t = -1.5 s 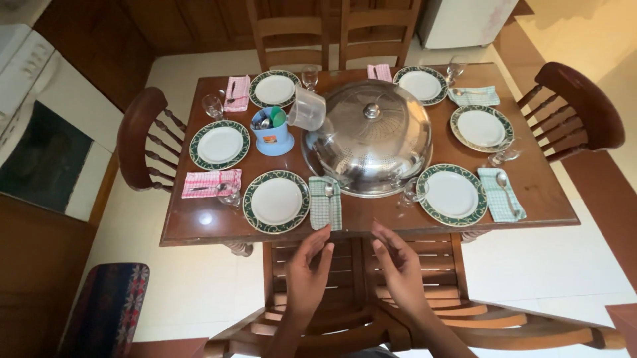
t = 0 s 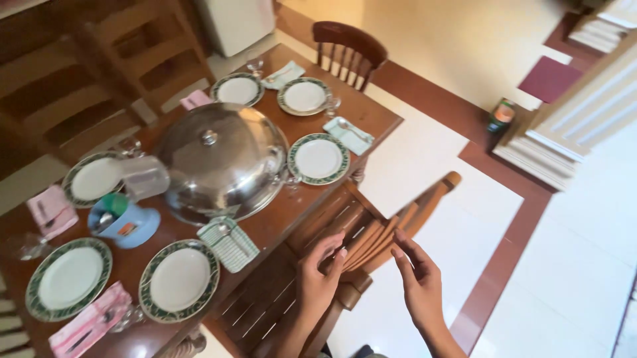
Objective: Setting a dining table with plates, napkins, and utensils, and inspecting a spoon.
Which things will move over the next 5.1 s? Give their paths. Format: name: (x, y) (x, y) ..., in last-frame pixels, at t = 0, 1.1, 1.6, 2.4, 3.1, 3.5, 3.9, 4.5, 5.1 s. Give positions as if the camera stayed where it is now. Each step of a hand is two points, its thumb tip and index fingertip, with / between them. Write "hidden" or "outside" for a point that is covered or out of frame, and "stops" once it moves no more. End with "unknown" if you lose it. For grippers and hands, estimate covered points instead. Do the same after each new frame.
left hand: (344, 252)/(341, 236) (491, 224)/(497, 213) (504, 226)/(506, 208) (552, 187)/(551, 172) (581, 126)/(583, 116) (594, 105)/(594, 96) (584, 69)/(582, 62) (573, 36)/(569, 31) (539, 30)/(532, 26)
right hand: (397, 252)/(396, 235) (564, 264)/(573, 250) (583, 275)/(595, 263) (624, 225)/(631, 216) outside outside (633, 80)/(634, 78) (610, 43)/(608, 41) (574, 30)/(568, 27)

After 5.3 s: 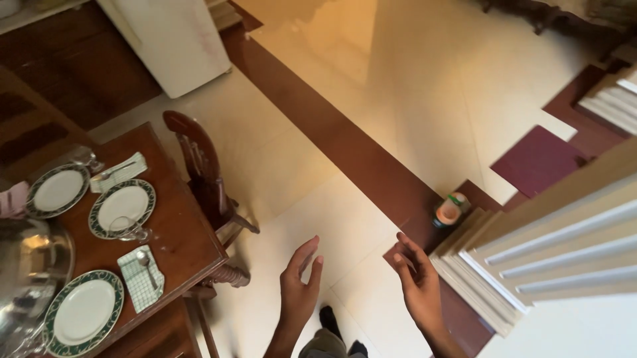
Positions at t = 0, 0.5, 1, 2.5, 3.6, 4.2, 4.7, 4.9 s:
left hand: (320, 258)/(317, 239) (267, 213)/(261, 197) (261, 165)/(254, 153) (186, 48)/(180, 46) (125, 10)/(118, 12) (97, 4)/(90, 9) (57, 2)/(49, 7) outside/(23, 5)
right hand: (397, 258)/(401, 237) (336, 200)/(340, 182) (324, 148)/(324, 135) (229, 28)/(227, 23) outside outside outside outside

